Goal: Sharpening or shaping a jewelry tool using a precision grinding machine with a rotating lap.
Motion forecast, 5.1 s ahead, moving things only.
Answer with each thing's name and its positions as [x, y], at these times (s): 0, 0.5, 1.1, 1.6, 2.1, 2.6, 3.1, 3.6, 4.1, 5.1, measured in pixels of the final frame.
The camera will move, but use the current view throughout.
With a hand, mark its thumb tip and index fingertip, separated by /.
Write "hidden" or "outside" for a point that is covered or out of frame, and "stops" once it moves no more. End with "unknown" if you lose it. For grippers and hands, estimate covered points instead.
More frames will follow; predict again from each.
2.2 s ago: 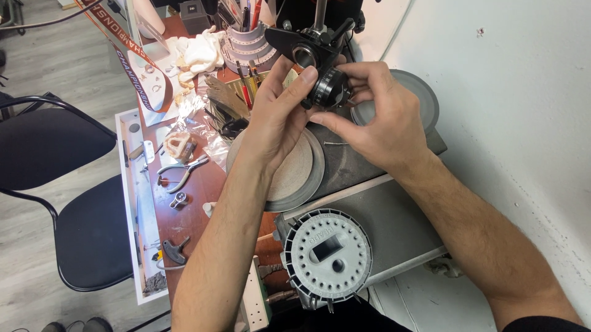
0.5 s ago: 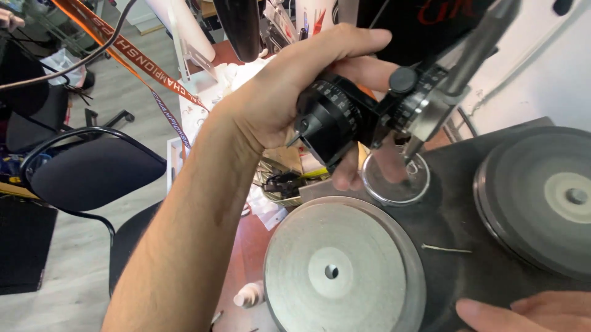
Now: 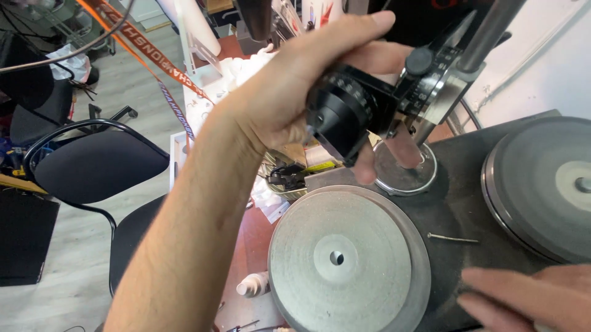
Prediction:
black graver sharpening fixture with angle dials: [374, 100] [461, 151] [477, 189] [462, 187] [459, 190] [454, 182] [455, 174] [460, 176] [455, 180] [452, 184]
left hand: [392, 23]/[446, 100] [551, 197]/[425, 101] outside/[437, 141] [516, 211]/[412, 163] [458, 205]/[407, 160] [454, 207]/[410, 167] [463, 224]/[409, 160] [483, 224]/[397, 162] [465, 198]/[381, 139] [423, 147]/[390, 159]
right hand: [472, 307]/[459, 278] outside outside outside [478, 270]/[514, 187] [467, 256]/[501, 184] [469, 248]/[499, 181] [477, 250]/[499, 174] [470, 251]/[498, 182] [461, 253]/[492, 190]

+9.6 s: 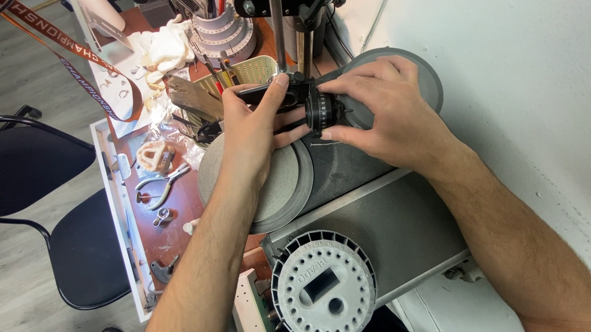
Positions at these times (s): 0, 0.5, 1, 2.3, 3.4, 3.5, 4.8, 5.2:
left hand: [280, 77]/[261, 88] [283, 77]/[264, 89] [282, 78]/[258, 89] [281, 78]/[259, 89] [280, 91]/[259, 91] [279, 100]/[262, 75] [291, 104]/[267, 95] [289, 104]/[267, 95]

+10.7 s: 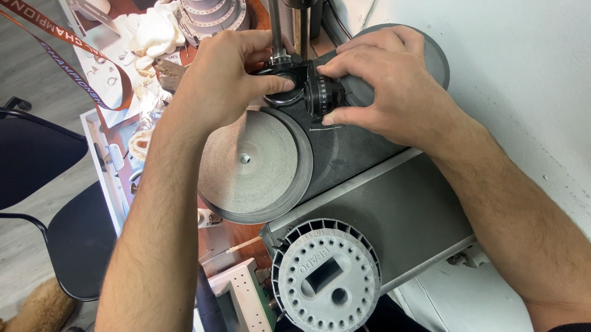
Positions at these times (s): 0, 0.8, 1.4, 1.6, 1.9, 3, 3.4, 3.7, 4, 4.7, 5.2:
black graver sharpening fixture with angle dials: [301, 84] [302, 84] [302, 84] [302, 84] [302, 84] [301, 84] [301, 83] [302, 84] [302, 84] [303, 40] hidden
left hand: [288, 86]/[271, 79] [287, 86]/[273, 79] [288, 85]/[262, 81] [288, 86]/[267, 80] [288, 86]/[268, 80] [289, 86]/[270, 80] [289, 85]/[263, 79] [290, 85]/[260, 79] [289, 85]/[267, 80] [292, 43]/outside unknown
right hand: [324, 126]/[323, 77] [326, 125]/[323, 76] [325, 126]/[323, 76] [325, 126]/[324, 76] [325, 126]/[323, 76] [325, 127]/[323, 77] [324, 125]/[323, 77] [324, 126]/[324, 76] [324, 126]/[324, 76] [325, 95]/[332, 24] unknown

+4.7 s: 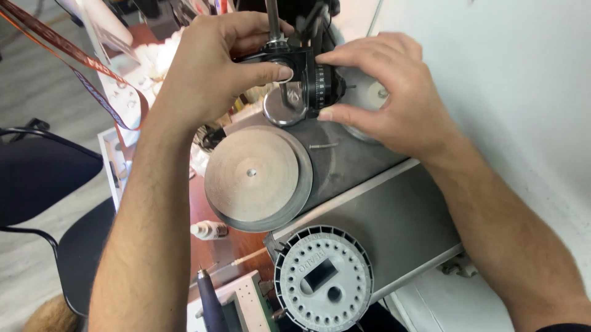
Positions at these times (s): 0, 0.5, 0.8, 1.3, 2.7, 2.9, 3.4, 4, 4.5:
black graver sharpening fixture with angle dials: [301, 76] outside [315, 7] [316, 273] hidden hidden hidden [483, 210] [468, 225]
left hand: [291, 77]/[295, 31] outside [283, 60]/[327, 31] [306, 259]/[409, 235] [215, 274]/[230, 256] [228, 249]/[241, 225] [233, 251]/[248, 223] [230, 241]/[266, 221] [237, 242]/[264, 220]
right hand: [319, 120]/[324, 63] outside unknown

